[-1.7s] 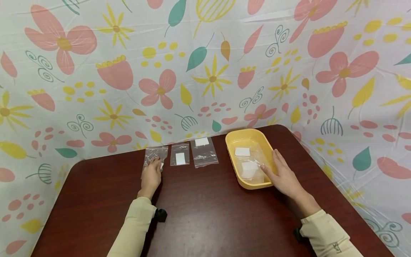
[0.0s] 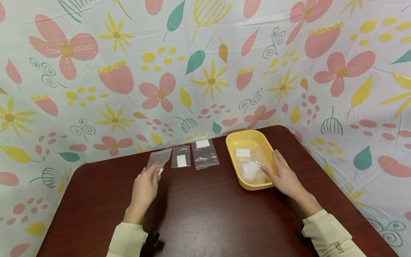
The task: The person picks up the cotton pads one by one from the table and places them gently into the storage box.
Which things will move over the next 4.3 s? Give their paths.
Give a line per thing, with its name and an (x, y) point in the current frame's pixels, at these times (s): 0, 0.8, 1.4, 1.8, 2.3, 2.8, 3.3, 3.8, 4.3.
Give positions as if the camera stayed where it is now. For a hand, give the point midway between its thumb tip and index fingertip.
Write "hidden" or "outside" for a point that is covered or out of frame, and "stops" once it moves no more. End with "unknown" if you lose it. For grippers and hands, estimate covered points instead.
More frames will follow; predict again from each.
clear zip bag with cotton pad: (159, 159) (169, 163) (192, 157) (205, 155) (221, 155) (234, 152) (249, 152) (254, 153) (257, 156)
left hand: (166, 166) (179, 172) (198, 166) (212, 162) (234, 160) (246, 159) (257, 159) (261, 162) (263, 168)

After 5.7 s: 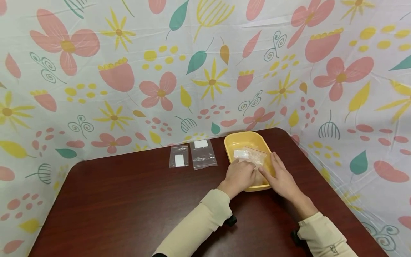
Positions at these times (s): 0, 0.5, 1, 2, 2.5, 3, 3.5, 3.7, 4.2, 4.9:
left hand: (262, 171) (254, 174) (235, 176) (200, 169) (191, 167) (189, 165) (194, 162) (193, 161) (194, 159) (193, 156)

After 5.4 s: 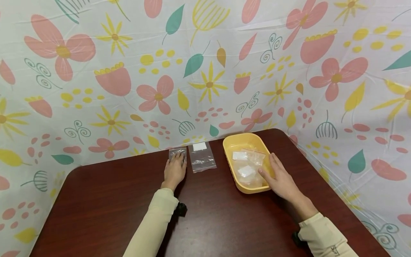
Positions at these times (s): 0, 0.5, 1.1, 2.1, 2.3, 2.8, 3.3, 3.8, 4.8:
small clear zip bag with cotton pad: (178, 155) (178, 155) (178, 155) (178, 155) (177, 155) (174, 154) (177, 154) (188, 153) (211, 154)
left hand: (191, 158) (190, 158) (189, 158) (186, 159) (184, 158) (181, 155) (184, 155) (193, 157) (216, 158)

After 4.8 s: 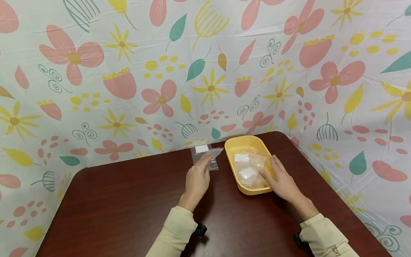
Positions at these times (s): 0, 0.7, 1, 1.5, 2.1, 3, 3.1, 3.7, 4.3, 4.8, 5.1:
small clear zip bag with cotton pad: (213, 154) (225, 153) (233, 154) (242, 155) (251, 159) (256, 162) (256, 162) (255, 162) (248, 163) stops
left hand: (218, 159) (232, 158) (237, 159) (247, 158) (255, 160) (260, 168) (260, 169) (261, 167) (252, 166) (241, 170) (233, 170)

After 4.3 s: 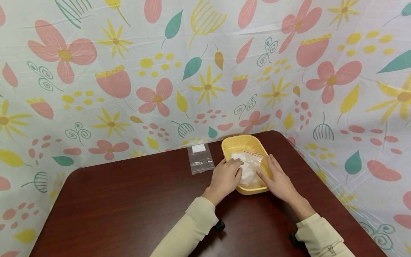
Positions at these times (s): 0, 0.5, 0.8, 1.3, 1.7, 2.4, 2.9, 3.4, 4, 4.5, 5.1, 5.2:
left hand: (249, 166) (238, 170) (230, 170) (219, 169) (212, 168) (210, 166) (211, 161) (214, 158) (214, 155) stops

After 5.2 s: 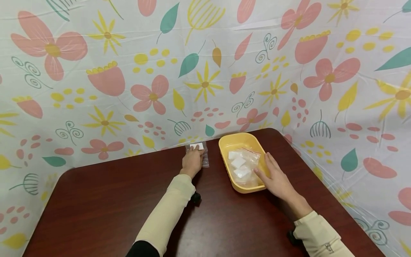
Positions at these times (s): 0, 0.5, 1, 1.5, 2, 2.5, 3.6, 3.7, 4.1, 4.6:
clear zip bag with cotton pad: (198, 153) (199, 152) (197, 152) (193, 153) (195, 159) (204, 160) (231, 145) (232, 144) (237, 145) (249, 159)
left hand: (211, 152) (209, 152) (206, 150) (199, 149) (200, 153) (208, 154) (235, 139) (237, 138) (243, 140) (252, 150)

